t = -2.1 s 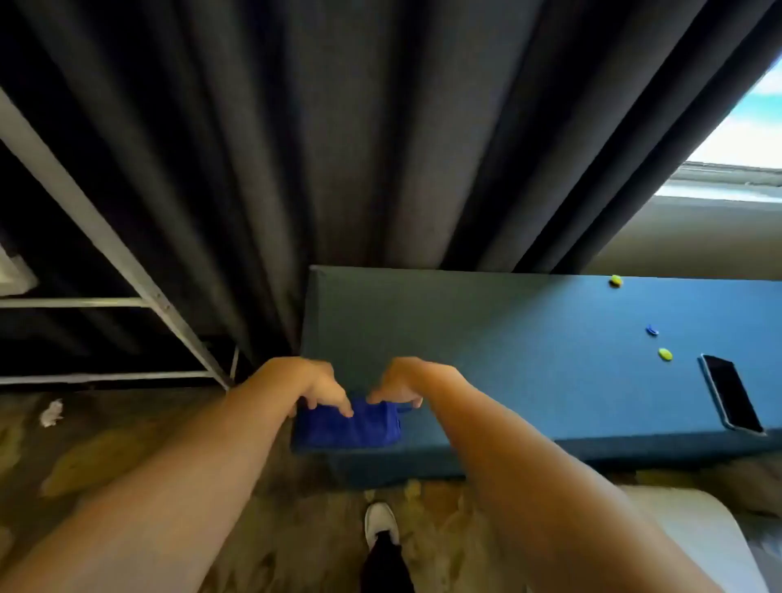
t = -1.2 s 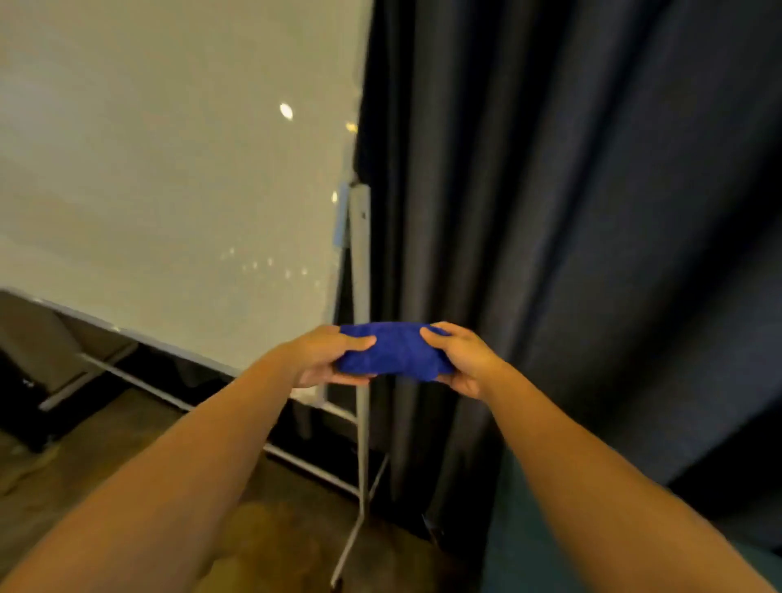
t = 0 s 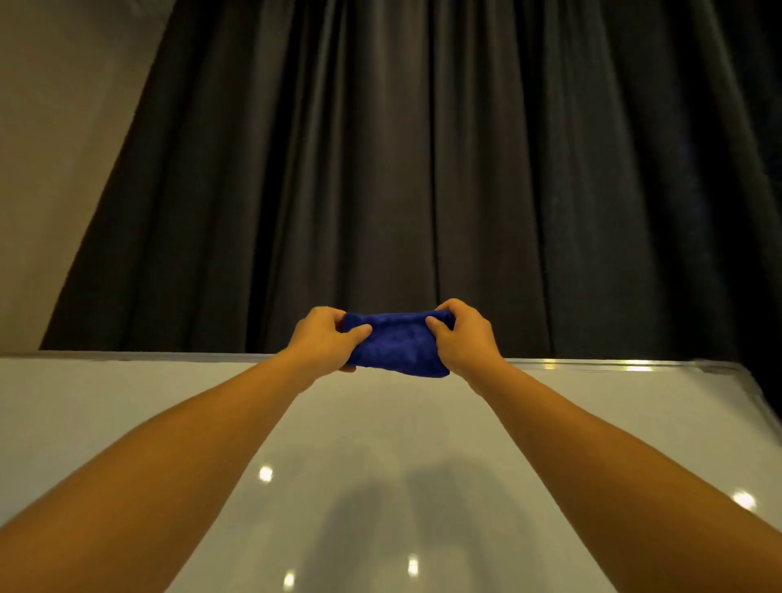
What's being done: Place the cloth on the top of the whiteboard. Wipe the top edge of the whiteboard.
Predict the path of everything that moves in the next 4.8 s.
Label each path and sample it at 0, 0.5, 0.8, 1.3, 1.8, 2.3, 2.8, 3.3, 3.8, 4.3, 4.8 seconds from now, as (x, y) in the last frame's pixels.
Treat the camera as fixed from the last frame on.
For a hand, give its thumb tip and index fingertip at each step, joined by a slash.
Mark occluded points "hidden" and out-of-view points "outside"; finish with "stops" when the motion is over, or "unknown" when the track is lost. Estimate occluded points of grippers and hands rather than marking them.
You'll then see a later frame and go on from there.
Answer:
blue cloth: (396, 342) (361, 344) (364, 345) (413, 354) (386, 359) (427, 364) (521, 362) (549, 366) (550, 366) (667, 370) (717, 369)
left hand: (368, 325)/(358, 321) (337, 332)/(333, 337) (348, 333)/(338, 339) (363, 390)/(345, 350) (365, 400)/(342, 347) (402, 401)/(367, 348) (515, 424)/(468, 365) (543, 415)/(483, 363) (552, 416)/(490, 365) (656, 444)/(579, 376) (775, 508)/(686, 406)
right hand: (430, 315)/(430, 315) (383, 322)/(388, 321) (368, 337)/(374, 320) (367, 381)/(389, 343) (346, 387)/(359, 352) (382, 394)/(400, 353) (479, 393)/(484, 356) (514, 404)/(514, 365) (526, 404)/(523, 365) (625, 397)/(635, 362) (689, 386)/(703, 360)

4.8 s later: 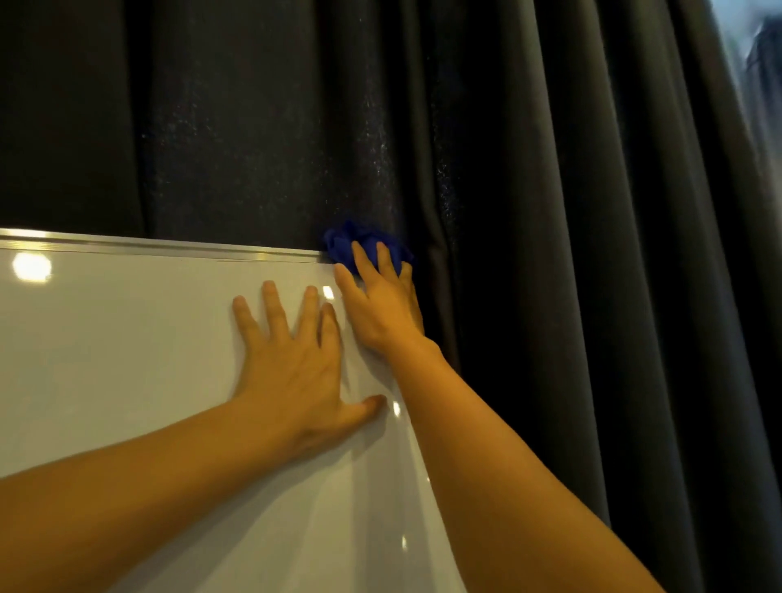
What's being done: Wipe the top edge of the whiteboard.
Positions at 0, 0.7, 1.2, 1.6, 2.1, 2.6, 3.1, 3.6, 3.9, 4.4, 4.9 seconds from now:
blue cloth: (367, 249) (462, 583) outside outside outside outside outside outside outside outside outside
left hand: (389, 393)/(329, 292) (372, 513)/(375, 381) outside/(414, 480) outside/(422, 511) outside outside outside outside outside outside outside
right hand: (337, 269)/(357, 242) outside/(460, 562) outside outside outside outside outside outside outside outside outside

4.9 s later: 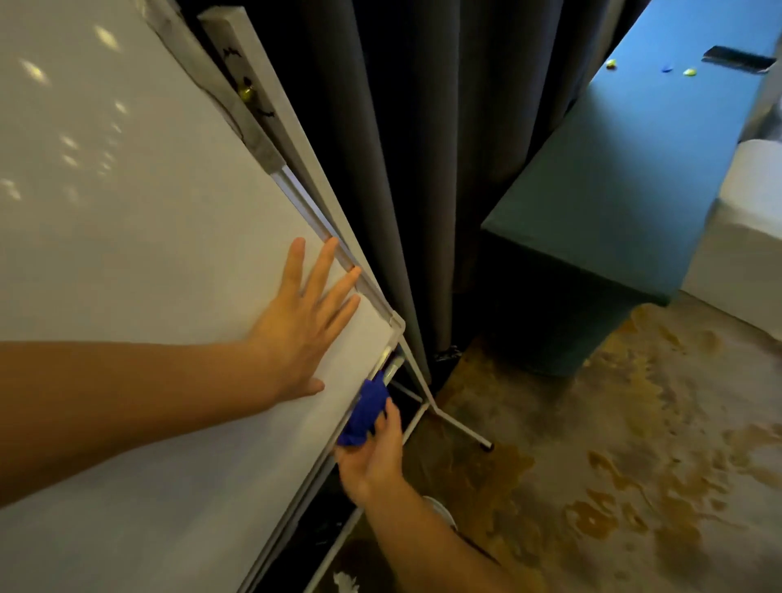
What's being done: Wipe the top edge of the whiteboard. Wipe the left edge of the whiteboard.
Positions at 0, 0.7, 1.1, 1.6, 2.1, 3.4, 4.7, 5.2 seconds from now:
blue cloth: (365, 410) (383, 462) (402, 470) (436, 449) (495, 449) outside outside (460, 542)
left hand: (340, 377)/(368, 285) (290, 457)/(328, 381) (250, 490)/(294, 400) (348, 504)/(337, 428) (469, 491)/(423, 459) (411, 411)/(436, 423) (371, 436)/(404, 446) (430, 497)/(426, 524)
right hand: (379, 394)/(357, 387) (401, 423)/(365, 434) (406, 417)/(366, 438) (420, 409)/(400, 432) (507, 452)/(485, 454) (364, 553)/(358, 582) (320, 577)/outside (455, 497)/(455, 519)

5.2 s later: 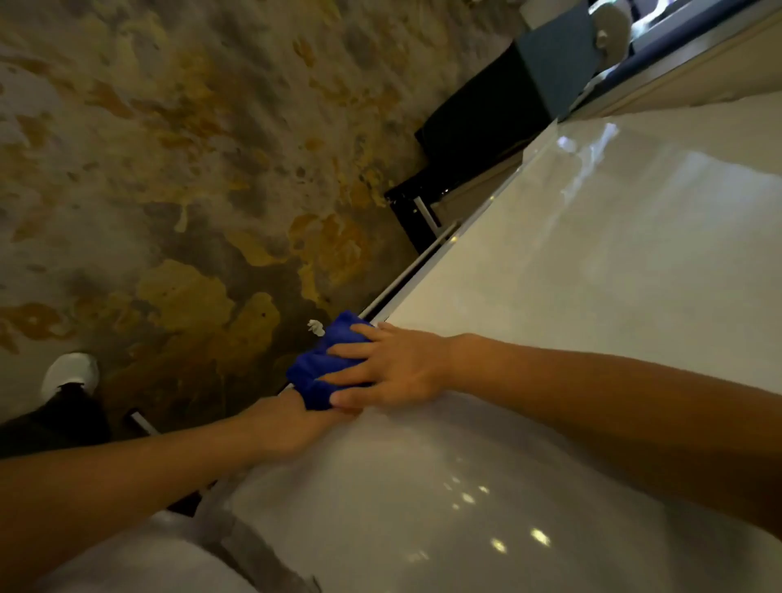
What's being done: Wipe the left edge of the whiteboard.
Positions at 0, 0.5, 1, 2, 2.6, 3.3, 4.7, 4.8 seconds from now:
blue cloth: (331, 361) (378, 325) (448, 256) (548, 160) (538, 163) (558, 142) (659, 112) (692, 105)
left hand: (365, 403)/(348, 377) (402, 390)/(365, 396) (466, 305)/(426, 326) (527, 209)/(494, 222) (542, 188)/(526, 195) (533, 149)/(531, 179) (608, 121)/(585, 134) (633, 117)/(613, 132)
right hand: (337, 398)/(319, 375) (383, 358)/(368, 346) (439, 273)/(431, 266) (536, 165)/(532, 170) (540, 166)/(527, 174) (553, 140)/(543, 149) (642, 109)/(650, 111) (672, 101)/(685, 106)

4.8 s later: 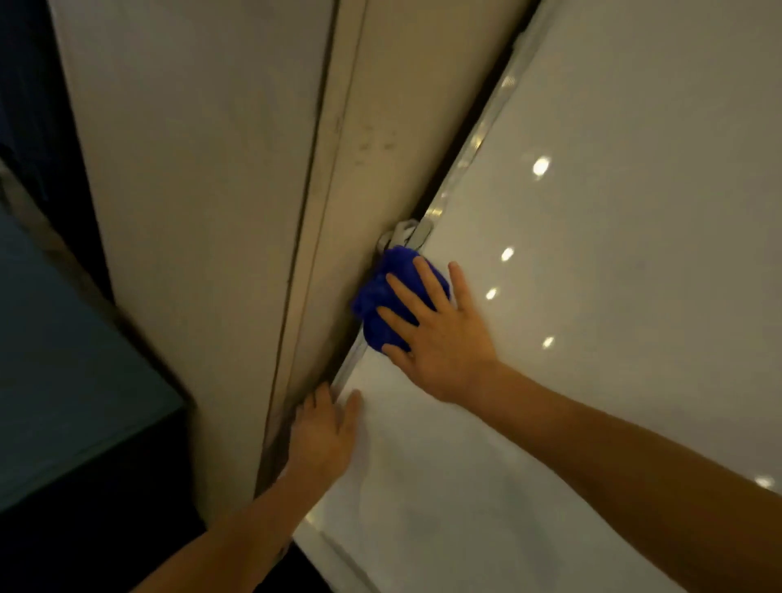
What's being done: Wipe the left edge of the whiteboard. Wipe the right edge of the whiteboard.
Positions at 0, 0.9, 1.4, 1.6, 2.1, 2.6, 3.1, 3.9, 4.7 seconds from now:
blue cloth: (400, 300) (532, 113) outside (539, 55) outside outside outside outside outside
left hand: (353, 392)/(331, 392) (441, 311)/(424, 253) (499, 219)/(478, 159) (517, 194)/(494, 141) (598, 130)/(568, 89) outside outside outside outside
right hand: (384, 344)/(381, 300) (497, 158)/(504, 119) (545, 49)/(540, 18) (537, 92)/(517, 68) outside outside outside outside outside

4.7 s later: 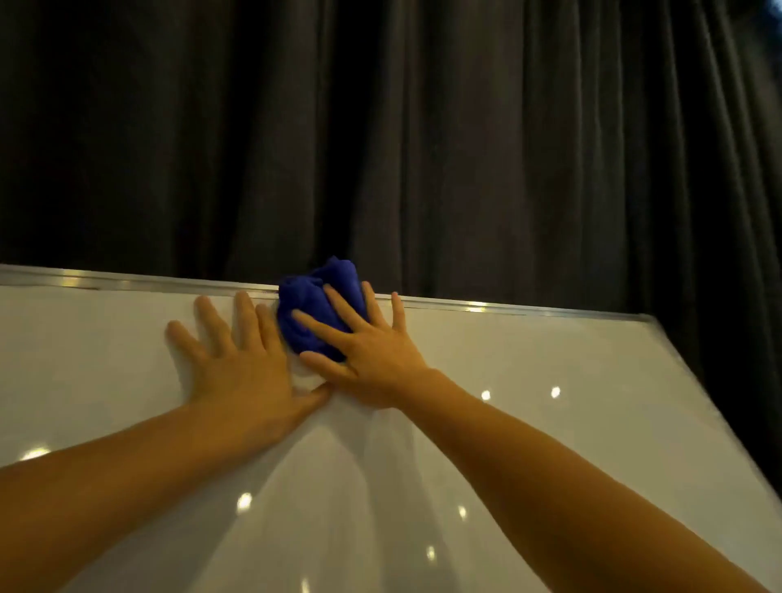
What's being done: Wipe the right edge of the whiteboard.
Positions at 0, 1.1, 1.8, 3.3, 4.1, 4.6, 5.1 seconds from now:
blue cloth: (323, 309) (558, 307) (545, 313) (625, 311) (617, 313) (687, 411) (677, 409)
left hand: (333, 376)/(260, 301) (548, 374)/(500, 320) (570, 374)/(527, 321) (652, 370)/(616, 330) (660, 396)/(621, 356) (659, 402)/(625, 360) (689, 430)/(664, 387)
right hand: (308, 352)/(302, 304) (540, 332)/(542, 298) (552, 330)/(537, 307) (616, 325)/(611, 304) (614, 336)/(611, 306) (678, 429)/(682, 398) (686, 415)/(672, 405)

